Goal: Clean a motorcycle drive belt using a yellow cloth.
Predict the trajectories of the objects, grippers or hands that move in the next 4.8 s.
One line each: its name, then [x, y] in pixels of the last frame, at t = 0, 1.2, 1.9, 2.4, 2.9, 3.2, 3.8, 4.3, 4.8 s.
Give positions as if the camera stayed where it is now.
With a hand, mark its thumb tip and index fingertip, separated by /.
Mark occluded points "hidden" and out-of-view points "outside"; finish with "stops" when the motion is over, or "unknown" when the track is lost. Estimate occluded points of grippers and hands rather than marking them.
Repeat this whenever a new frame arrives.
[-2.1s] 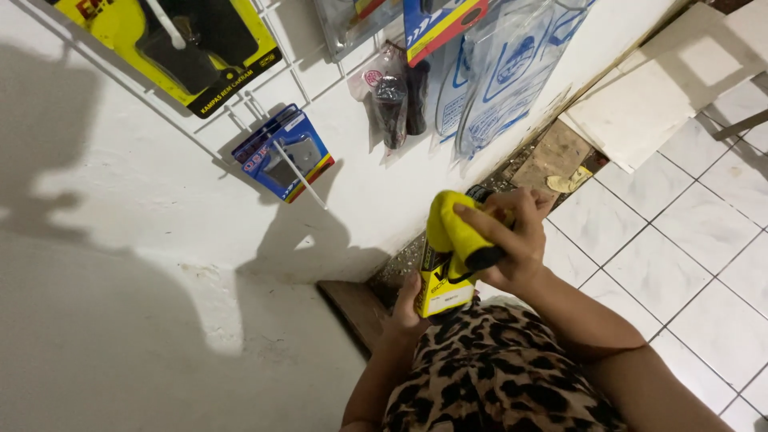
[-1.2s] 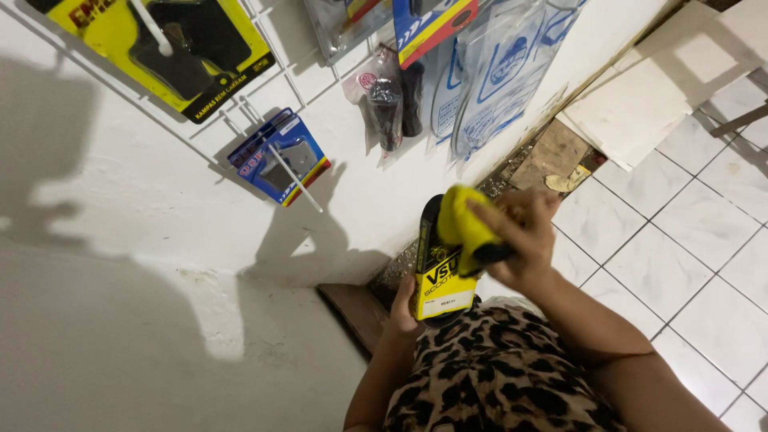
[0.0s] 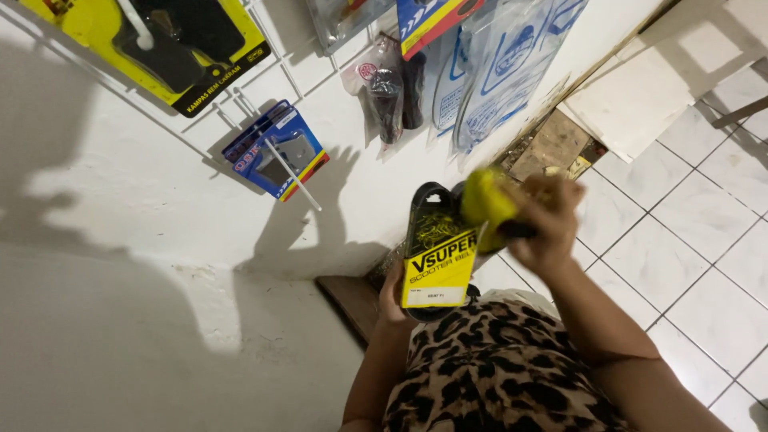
black scooter drive belt in yellow and black sleeve: [440, 250] [428, 241] [426, 235] [421, 239] [423, 235] [431, 229] [439, 233] [443, 223] [435, 229]
yellow cloth with black edging: [493, 209] [471, 244] [455, 279] [452, 281] [448, 276] [452, 282] [443, 283] [438, 261] [429, 281]
left hand: [395, 262]/[425, 258] [386, 253]/[412, 247] [392, 256]/[422, 246] [389, 259]/[416, 247] [396, 254]/[425, 243] [399, 253]/[430, 245] [402, 254]/[426, 251] [406, 258]/[434, 257] [423, 265]/[438, 262]
right hand: [501, 241]/[495, 198] [488, 277]/[464, 237] [467, 308]/[452, 290] [463, 302]/[448, 290] [457, 299]/[437, 272] [463, 300]/[439, 282] [467, 294]/[443, 273] [470, 296]/[438, 256] [459, 307]/[426, 270]

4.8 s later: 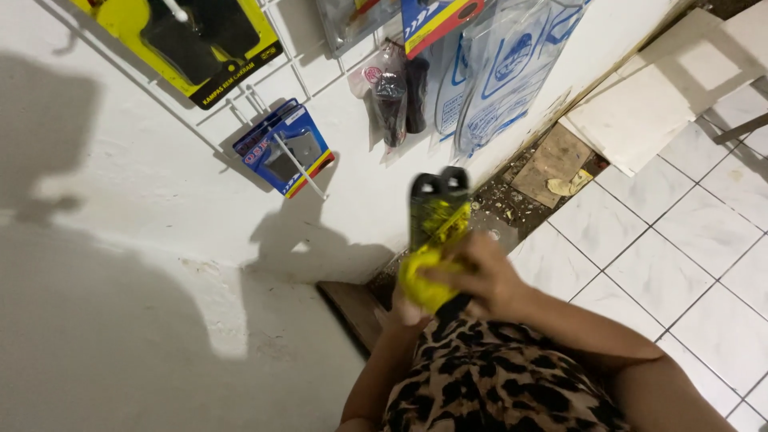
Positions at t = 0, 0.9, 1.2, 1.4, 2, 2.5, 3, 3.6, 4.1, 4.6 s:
black scooter drive belt in yellow and black sleeve: [438, 233] [437, 251] [453, 261] [447, 245] [454, 263] [454, 266] [439, 252] [456, 280] [465, 284] [467, 291]
yellow cloth with black edging: [431, 281] [482, 282] [471, 262] [448, 294] [473, 252] [463, 251] [437, 315] [481, 267] [509, 266] [521, 262]
left hand: [425, 268]/[441, 266] [421, 269]/[431, 232] [440, 276]/[446, 239] [433, 263]/[438, 231] [442, 269]/[445, 233] [446, 270]/[442, 238] [420, 249]/[450, 246] [453, 297]/[440, 238] [474, 311]/[454, 242] [469, 324]/[451, 247]
right hand: [460, 306]/[428, 271] [490, 310]/[464, 266] [487, 306]/[451, 258] [472, 330]/[445, 289] [468, 287]/[453, 238] [458, 295]/[434, 241] [450, 342]/[408, 309] [485, 301]/[455, 255] [499, 260]/[479, 236] [518, 250]/[479, 246]

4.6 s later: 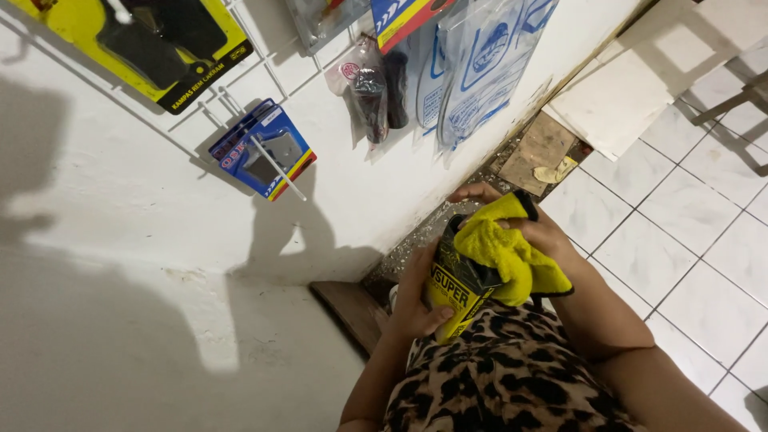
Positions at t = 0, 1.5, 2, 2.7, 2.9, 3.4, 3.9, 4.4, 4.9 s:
black scooter drive belt in yellow and black sleeve: [458, 282] [444, 245] [447, 272] [435, 267] [417, 262] [430, 250] [448, 280] stops
yellow cloth with black edging: [509, 250] [451, 278] [458, 249] [481, 206] [448, 270] [478, 258] [478, 235] [477, 233] [467, 245]
left hand: [461, 314]/[441, 239] [451, 311]/[462, 273] [439, 308]/[452, 283] [396, 279]/[425, 270] [382, 272]/[415, 262] [405, 256]/[424, 229] [430, 258]/[451, 250] [451, 264]/[448, 248] [442, 256]/[447, 250]
right hand: [505, 238]/[467, 236] [449, 307]/[437, 263] [457, 263]/[453, 233] [476, 218]/[475, 191] [445, 280]/[437, 263] [472, 269]/[465, 248] [475, 246]/[468, 220] [471, 252]/[466, 228] [464, 256]/[459, 238]

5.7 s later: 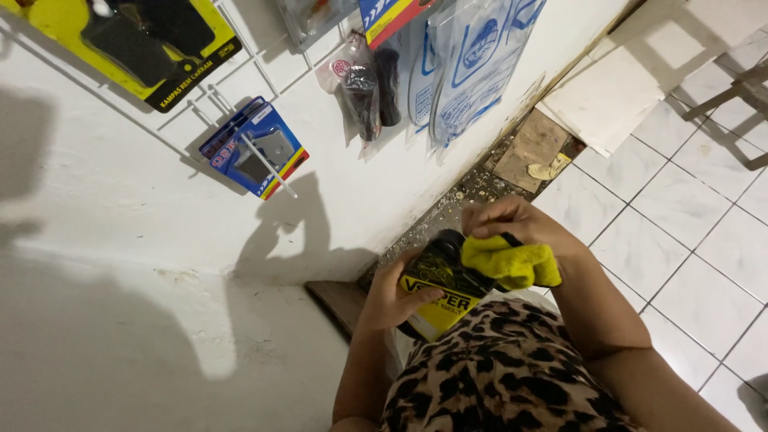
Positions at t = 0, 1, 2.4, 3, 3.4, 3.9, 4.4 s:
black scooter drive belt in yellow and black sleeve: [440, 288] [455, 289] [451, 299] [436, 278] [424, 245] [433, 252] [429, 254]
yellow cloth with black edging: [510, 263] [528, 267] [484, 236] [506, 247] [450, 271] [447, 283] [443, 271]
left hand: [449, 296]/[425, 250] [455, 296]/[443, 259] [455, 300]/[438, 261] [435, 281]/[428, 254] [415, 244]/[412, 237] [419, 250]/[439, 248] [415, 244]/[438, 257]
right hand: [472, 230]/[472, 242] [505, 237]/[499, 252] [495, 257]/[460, 234] [509, 243]/[476, 235] [471, 311]/[433, 262] [451, 322]/[426, 270] [455, 302]/[432, 266]

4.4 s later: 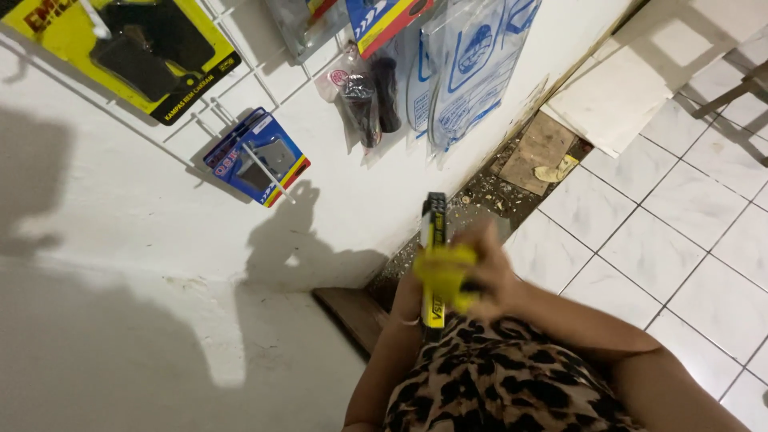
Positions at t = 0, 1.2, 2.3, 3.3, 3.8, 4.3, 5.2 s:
black scooter drive belt in yellow and black sleeve: [433, 258] [422, 262] [429, 255] [438, 256] [441, 242] [443, 240] [434, 244]
yellow cloth with black edging: [445, 274] [433, 326] [436, 268] [469, 231] [442, 263] [433, 281] [429, 292]
left hand: [419, 248]/[441, 260] [412, 234]/[448, 251] [409, 292]/[445, 271] [410, 278]/[432, 261] [412, 281]/[431, 264] [425, 278]/[443, 260] [432, 284]/[424, 258]
right hand: [458, 305]/[434, 269] [448, 350]/[417, 310] [425, 293]/[424, 252] [454, 266]/[455, 210] [446, 299]/[428, 252] [448, 304]/[424, 263] [444, 311]/[421, 278]

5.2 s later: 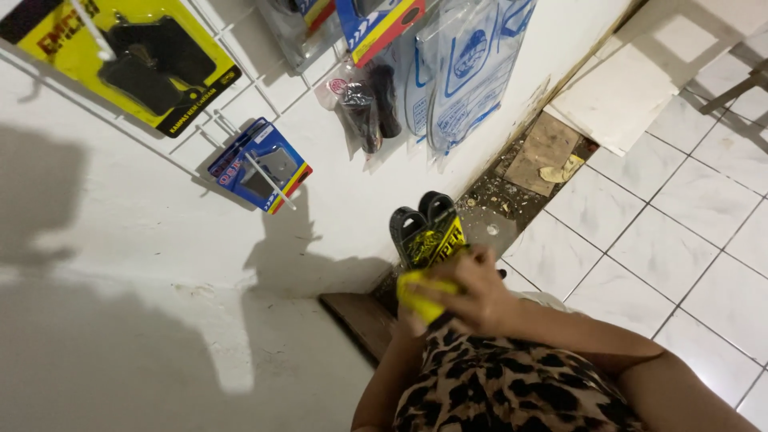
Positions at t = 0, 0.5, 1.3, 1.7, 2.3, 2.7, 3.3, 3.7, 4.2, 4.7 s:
black scooter drive belt in yellow and black sleeve: [433, 248] [428, 249] [405, 253] [400, 249] [383, 252] [381, 251] [379, 257] [382, 255] [391, 257] [413, 257]
yellow cloth with black edging: [426, 295] [429, 281] [426, 306] [430, 286] [426, 315] [425, 318] [437, 266] [428, 280] [411, 312] [424, 303]
left hand: [432, 289]/[423, 263] [392, 278]/[419, 259] [379, 283]/[414, 261] [372, 278]/[399, 252] [363, 276]/[387, 258] [363, 285]/[389, 252] [365, 286]/[383, 254] [364, 289]/[392, 269] [367, 290]/[401, 266] [382, 289]/[428, 263]
right hand: [441, 314]/[418, 282] [443, 303]/[425, 271] [438, 329]/[415, 293] [444, 316]/[427, 281] [442, 338]/[420, 308] [442, 341]/[418, 309] [439, 293]/[434, 267] [432, 308]/[425, 274] [425, 329]/[407, 297] [442, 334]/[412, 299]

